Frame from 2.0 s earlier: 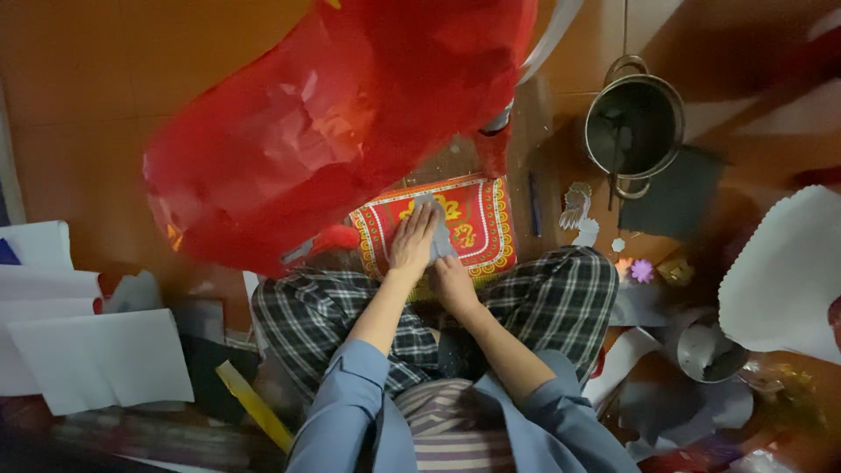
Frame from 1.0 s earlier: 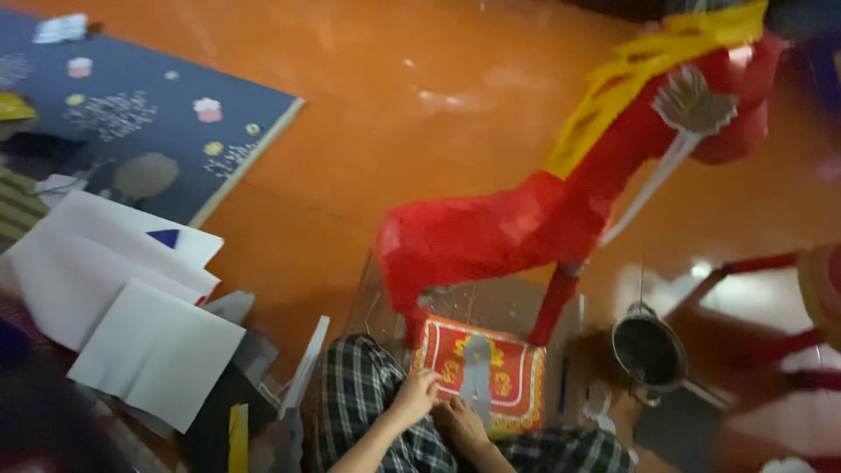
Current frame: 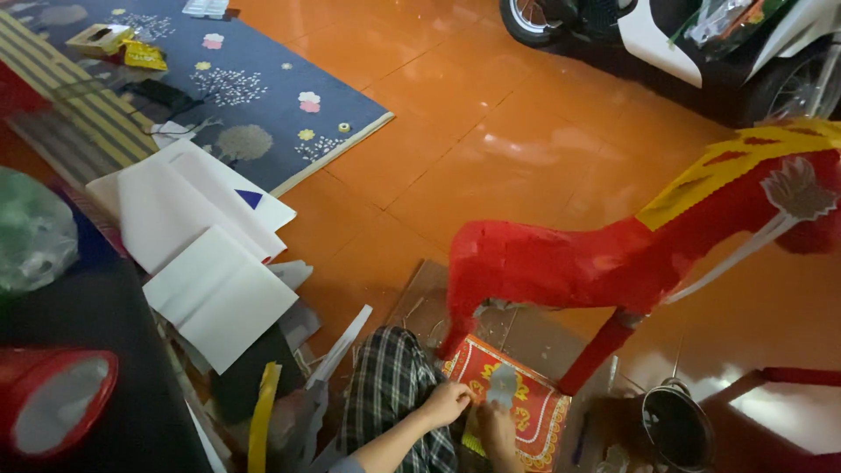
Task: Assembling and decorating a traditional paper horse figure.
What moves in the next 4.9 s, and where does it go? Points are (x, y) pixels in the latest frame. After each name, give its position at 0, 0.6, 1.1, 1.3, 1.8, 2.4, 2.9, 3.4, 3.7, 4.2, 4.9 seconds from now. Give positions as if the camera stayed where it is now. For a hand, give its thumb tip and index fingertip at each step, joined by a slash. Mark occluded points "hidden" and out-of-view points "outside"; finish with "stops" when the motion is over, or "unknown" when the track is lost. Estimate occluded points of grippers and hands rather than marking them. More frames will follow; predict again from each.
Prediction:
red and gold saddle panel with grey strip: (506, 401) (541, 404) (478, 440) (492, 433) (517, 388) (546, 324) (551, 322) (554, 320) (563, 323) stops
left hand: (469, 396)/(476, 400) (465, 360)/(477, 379) (471, 396)/(459, 395) (471, 382)/(480, 383) (464, 314)/(464, 314) (472, 275)/(464, 282) (477, 275)/(463, 275) (480, 283)/(465, 281) (560, 298)/(555, 254) (584, 296)/(570, 248) (581, 286)/(571, 244)
right hand: (477, 415)/(482, 412) (513, 418)/(503, 405) (490, 440)/(484, 422) (528, 402)/(524, 404) (603, 387)/(614, 390) (644, 318)/(647, 319) (648, 309)/(656, 311) (649, 306)/(653, 309) (652, 308)/(657, 309) (644, 306)/(708, 291) (660, 306)/(726, 297)

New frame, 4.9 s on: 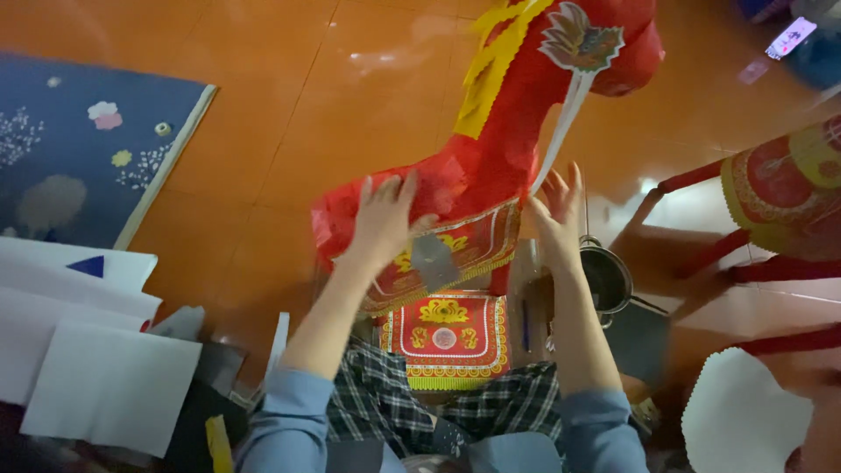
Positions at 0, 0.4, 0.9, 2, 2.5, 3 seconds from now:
left hand: (439, 214)/(416, 173) (345, 258)/(312, 202) (343, 251)/(315, 203) (349, 254)/(325, 204) (347, 253)/(321, 205) (342, 249)/(318, 205)
right hand: (522, 196)/(575, 160) (459, 266)/(441, 247) (448, 251)/(436, 231) (505, 226)/(497, 207) (439, 250)/(424, 234) (448, 244)/(434, 233)

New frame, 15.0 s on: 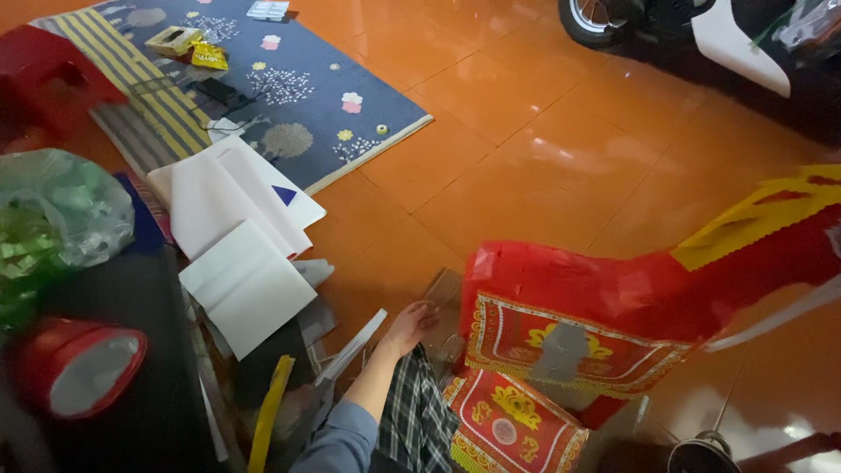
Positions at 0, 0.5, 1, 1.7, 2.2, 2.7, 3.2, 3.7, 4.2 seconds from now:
left hand: (427, 305)/(431, 301) (351, 327)/(348, 321) (303, 357)/(300, 366) (341, 380)/(341, 372) (341, 370)/(338, 374) (496, 428)/(501, 424) (494, 439)/(494, 440) (498, 441)/(495, 441) (488, 439)/(487, 442)

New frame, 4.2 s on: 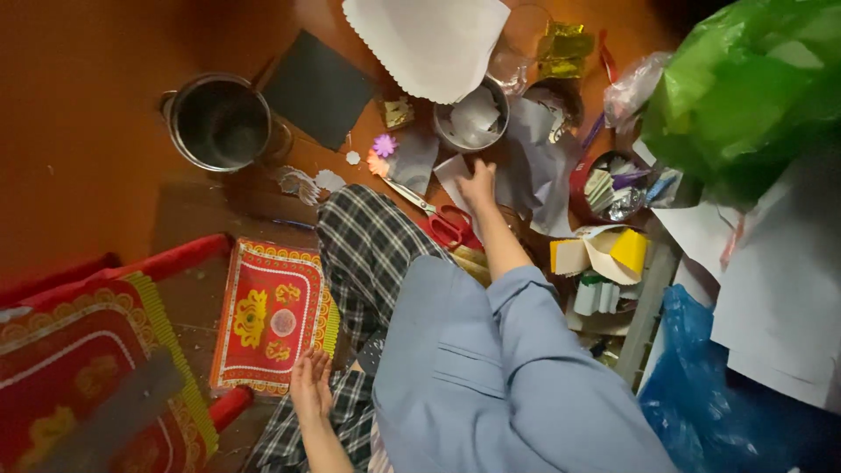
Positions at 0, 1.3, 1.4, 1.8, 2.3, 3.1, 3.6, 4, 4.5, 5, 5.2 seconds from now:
red and white serrated paper strip: (456, 184) (235, 432) (235, 445) (224, 455) outside outside outside outside outside outside (270, 457)
red and white serrated paper strip: hidden hidden hidden hidden (295, 430) (318, 443) (306, 429) (314, 419) (312, 421) (338, 348) (314, 377)
left hand: (305, 356)/(310, 347) (254, 411)/(253, 403) (255, 418)/(251, 412) (232, 440)/(240, 421) outside outside (287, 458)/(282, 447) (287, 438)/(287, 429) (258, 460)/(264, 448) (238, 450)/(252, 442) (228, 434)/(235, 424)
right hand: (456, 175)/(471, 165) (273, 424)/(266, 416) (250, 401)/(248, 389) (248, 397)/(254, 391) (271, 433)/(235, 419) outside/(287, 471) (277, 455)/(273, 450) (279, 437)/(277, 435) (272, 434)/(282, 430) (297, 352)/(308, 345) (284, 387)/(260, 372)

